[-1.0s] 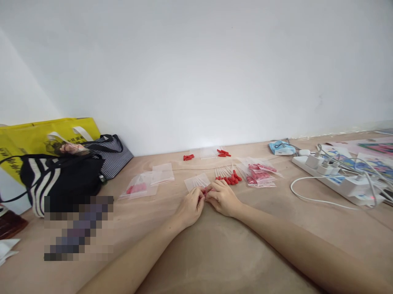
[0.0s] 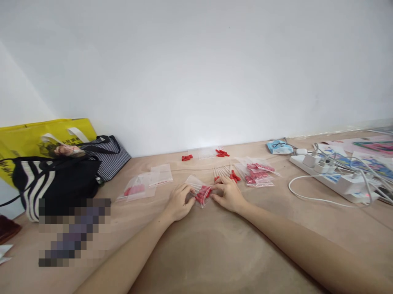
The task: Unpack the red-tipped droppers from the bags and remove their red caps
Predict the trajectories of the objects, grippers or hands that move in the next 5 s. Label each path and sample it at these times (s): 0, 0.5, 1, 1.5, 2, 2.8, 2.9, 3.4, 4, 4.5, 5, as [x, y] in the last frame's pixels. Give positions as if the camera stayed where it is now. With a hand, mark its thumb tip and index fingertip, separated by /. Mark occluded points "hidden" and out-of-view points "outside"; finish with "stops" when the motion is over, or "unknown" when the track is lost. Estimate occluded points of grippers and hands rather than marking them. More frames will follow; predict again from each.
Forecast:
bunch of red-tipped droppers: hidden hidden hidden [208, 197] [205, 198] [206, 196] [205, 196] [207, 196] [207, 198] [210, 194] [233, 187]
right hand: [212, 196]/[209, 191] [210, 201]/[203, 193] [208, 202]/[207, 194] [212, 205]/[204, 196] [209, 200]/[202, 196] [211, 198]/[202, 194] [211, 198]/[202, 195] [212, 202]/[206, 197] [213, 204]/[204, 196] [211, 202]/[209, 194] [237, 190]/[235, 185]

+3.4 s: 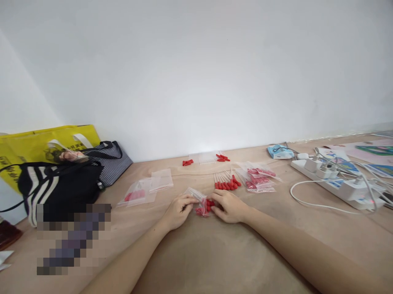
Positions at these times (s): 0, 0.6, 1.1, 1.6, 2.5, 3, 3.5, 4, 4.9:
bunch of red-tipped droppers: [208, 202] [208, 203] [211, 200] [234, 192] [225, 179] hidden hidden hidden hidden
left hand: [191, 204]/[201, 204] [192, 204]/[202, 204] [194, 202]/[200, 202] [194, 202]/[199, 204] [194, 203]/[199, 204] [194, 204]/[199, 204] [194, 203]/[200, 203] [197, 206]/[203, 202] [199, 208]/[204, 199]
right hand: [213, 207]/[207, 202] [214, 210]/[204, 201] [212, 208]/[210, 199] [238, 195]/[235, 191] [224, 186]/[218, 185] [226, 186]/[219, 184] [220, 185]/[223, 185] [209, 209]/[208, 209] [208, 216]/[210, 211]

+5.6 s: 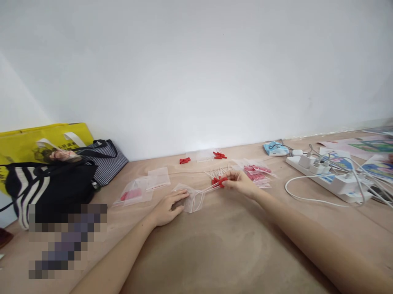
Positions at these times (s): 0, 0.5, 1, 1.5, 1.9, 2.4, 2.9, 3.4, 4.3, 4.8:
clear zip bag: [190, 199] [184, 197] [182, 198] [181, 198] [181, 199] [182, 199] [182, 199] [189, 205] [144, 182] [143, 189]
bunch of red-tipped droppers: [218, 184] [212, 179] [205, 184] stops
left hand: [182, 207]/[190, 195] [192, 204]/[199, 193] [198, 222]/[203, 200] unknown
right hand: [222, 184]/[222, 181] [210, 179]/[205, 178] [208, 182]/[209, 184] [217, 178]/[219, 178] [211, 178]/[215, 180] [208, 183]/[211, 179] [203, 215]/[199, 209] [207, 217]/[201, 209] stops

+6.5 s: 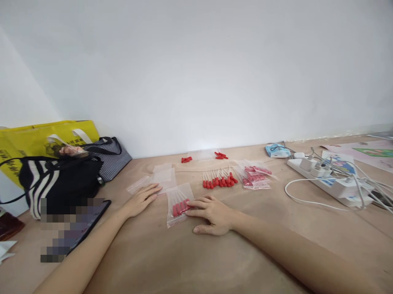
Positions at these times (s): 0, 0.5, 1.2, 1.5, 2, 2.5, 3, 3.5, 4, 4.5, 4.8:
clear zip bag: [180, 204] [185, 205] [186, 198] [187, 197] [187, 195] [186, 195] [186, 196] [185, 194] [190, 197] [192, 201] [191, 205]
left hand: [156, 195]/[161, 188] [171, 214]/[178, 195] [200, 214]/[205, 204] [199, 208]/[201, 213] [198, 207]/[194, 213] [200, 208]/[195, 213] [199, 205]/[202, 210] [195, 202]/[195, 210] [191, 196]/[191, 204] [187, 205]/[192, 196] [188, 213]/[191, 201]
right hand: [196, 236]/[184, 214] [204, 221]/[198, 215] [211, 206]/[211, 202] [211, 206]/[211, 204] [210, 206]/[207, 204] [206, 204]/[204, 206] [205, 203]/[203, 205] [200, 205]/[200, 208] [202, 207]/[203, 210] [204, 203]/[203, 203] [202, 211]/[198, 199]

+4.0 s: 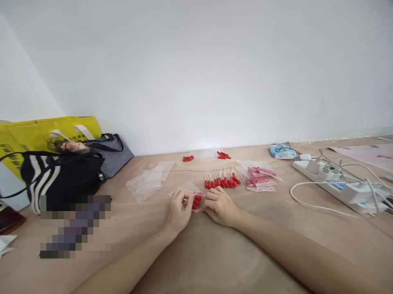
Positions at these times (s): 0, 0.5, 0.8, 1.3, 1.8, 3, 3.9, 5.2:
clear zip bag: [191, 197] [193, 201] [192, 206] [191, 204] stops
bunch of red-tipped droppers: hidden hidden hidden [198, 204] [206, 202] [227, 199] [217, 171] hidden
left hand: [192, 195]/[192, 204] [188, 205]/[193, 196] [189, 214]/[192, 201] [189, 210]/[189, 203] [188, 210]/[188, 202] [183, 211]/[194, 198] [182, 211]/[194, 198] [193, 188]/[193, 187]
right hand: [203, 207]/[204, 211] [205, 203]/[204, 204] [203, 211]/[200, 199] [199, 215]/[197, 203] [206, 209]/[208, 202] [228, 205]/[229, 201] [218, 172]/[215, 173] [215, 193]/[209, 183]

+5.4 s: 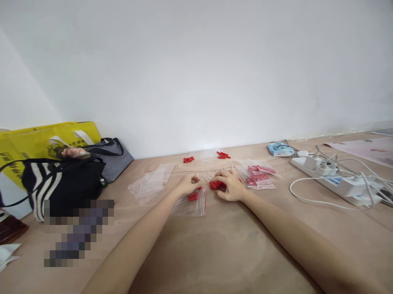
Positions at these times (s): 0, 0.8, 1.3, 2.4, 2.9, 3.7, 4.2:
clear zip bag: [192, 205] [192, 205] [189, 204] [193, 207] [188, 203] [188, 208] [154, 183]
bunch of red-tipped droppers: [192, 197] [192, 197] [192, 197] [213, 206] [244, 173] [221, 179] hidden
left hand: [201, 185]/[200, 183] [202, 183]/[202, 179] [189, 206]/[192, 197] [191, 215]/[194, 196] [204, 227]/[212, 210] [180, 205]/[176, 198] [148, 184]/[147, 182]
right hand: [219, 192]/[212, 184] [214, 189]/[215, 181] [202, 204]/[202, 203] [217, 211]/[217, 207] [247, 175]/[249, 174] [216, 179]/[217, 179] [237, 182]/[235, 182]

